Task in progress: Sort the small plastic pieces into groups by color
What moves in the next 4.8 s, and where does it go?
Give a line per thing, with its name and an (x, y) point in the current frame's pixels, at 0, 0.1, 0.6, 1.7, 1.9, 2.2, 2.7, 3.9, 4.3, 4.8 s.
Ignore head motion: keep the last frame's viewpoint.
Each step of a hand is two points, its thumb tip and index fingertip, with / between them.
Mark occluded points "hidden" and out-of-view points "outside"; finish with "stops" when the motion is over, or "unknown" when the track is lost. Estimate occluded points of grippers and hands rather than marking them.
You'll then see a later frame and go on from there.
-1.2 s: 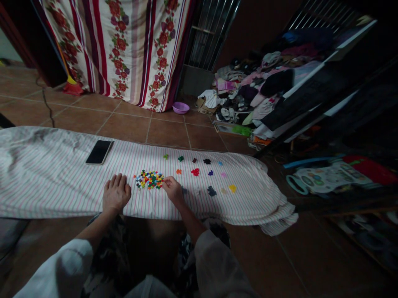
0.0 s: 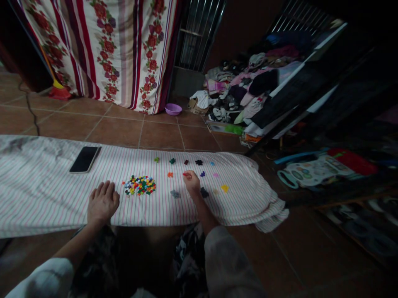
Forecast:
small dark green plastic piece: hidden hidden hidden hidden hidden hidden (152, 183) (165, 168) (175, 162) (174, 161)
right hand: (185, 177)/(184, 174) (189, 177)/(188, 174) (194, 179)/(191, 175) (169, 180)/(164, 178) (161, 183)/(156, 182) (156, 185)/(153, 183) (153, 185)/(149, 183) (167, 170)/(165, 169) (176, 164)/(174, 163) (176, 161)/(175, 160)

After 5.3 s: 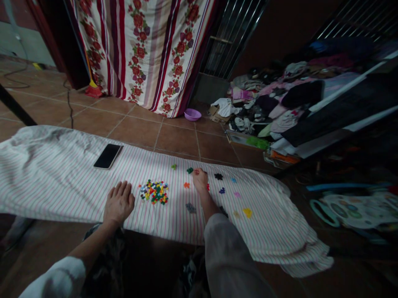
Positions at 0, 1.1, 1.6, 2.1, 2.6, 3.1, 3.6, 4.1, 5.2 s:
small dark green plastic piece: hidden hidden (165, 198) (167, 196) (168, 193) (181, 181) (193, 174) (192, 172) hidden
right hand: (195, 173)/(193, 171) (172, 200)/(166, 199) (169, 200)/(165, 200) (171, 200)/(166, 196) (170, 195)/(168, 194) (183, 184)/(180, 180) (195, 178)/(192, 173) (194, 177)/(191, 170) (181, 184)/(177, 182)

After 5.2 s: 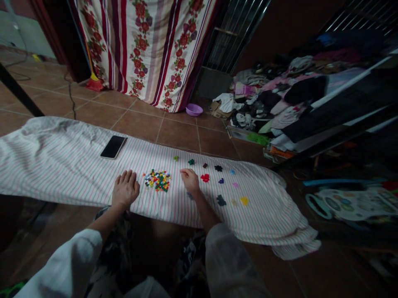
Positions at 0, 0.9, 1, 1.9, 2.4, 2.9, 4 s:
small dark green plastic piece: hidden (165, 181) (165, 181) (167, 180) (175, 173) (191, 165) (194, 164)
right hand: (183, 174)/(179, 172) (166, 184)/(163, 183) (165, 184)/(162, 184) (169, 184)/(167, 183) (177, 176)/(173, 174) (193, 167)/(191, 163) (196, 168)/(195, 160)

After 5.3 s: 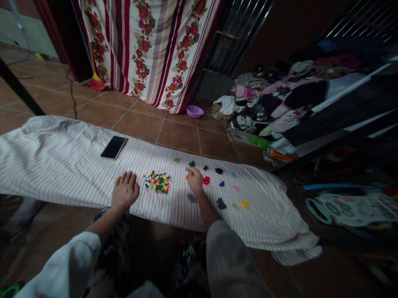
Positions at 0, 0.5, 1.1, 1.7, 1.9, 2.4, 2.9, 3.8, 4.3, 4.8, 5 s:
small dark green plastic piece: hidden hidden (166, 181) (165, 180) (168, 180) (173, 175) (190, 168) (195, 166) hidden hidden hidden
right hand: (190, 173)/(185, 170) (169, 186)/(166, 184) (166, 185)/(164, 186) (167, 185)/(165, 184) (170, 184)/(167, 182) (174, 178)/(171, 177) (192, 170)/(189, 167) (197, 168)/(195, 162) unknown

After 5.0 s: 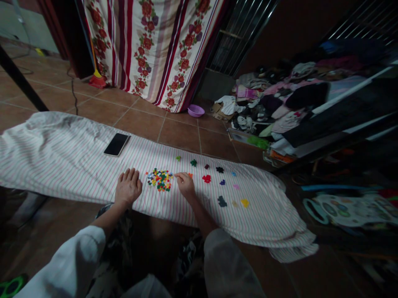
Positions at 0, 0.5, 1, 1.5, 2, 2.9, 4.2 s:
small dark green plastic piece: hidden hidden (167, 189) (166, 189) (168, 186) (192, 166) (197, 165)
right hand: (179, 178)/(173, 177) (170, 188)/(165, 187) (169, 193)/(164, 189) (169, 192)/(165, 190) (170, 189)/(168, 186) (193, 169)/(191, 165) (198, 169)/(197, 163)

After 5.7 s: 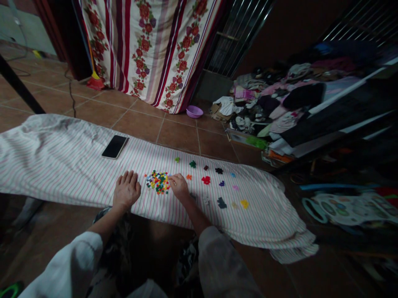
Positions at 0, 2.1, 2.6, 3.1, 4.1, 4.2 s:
small tan plastic piece: hidden hidden hidden (172, 188) (237, 209) (235, 208)
right hand: (172, 181)/(166, 180) (177, 184)/(178, 185) (181, 185)/(179, 183) (173, 188)/(172, 187) (241, 211)/(235, 209) (240, 212)/(234, 209)

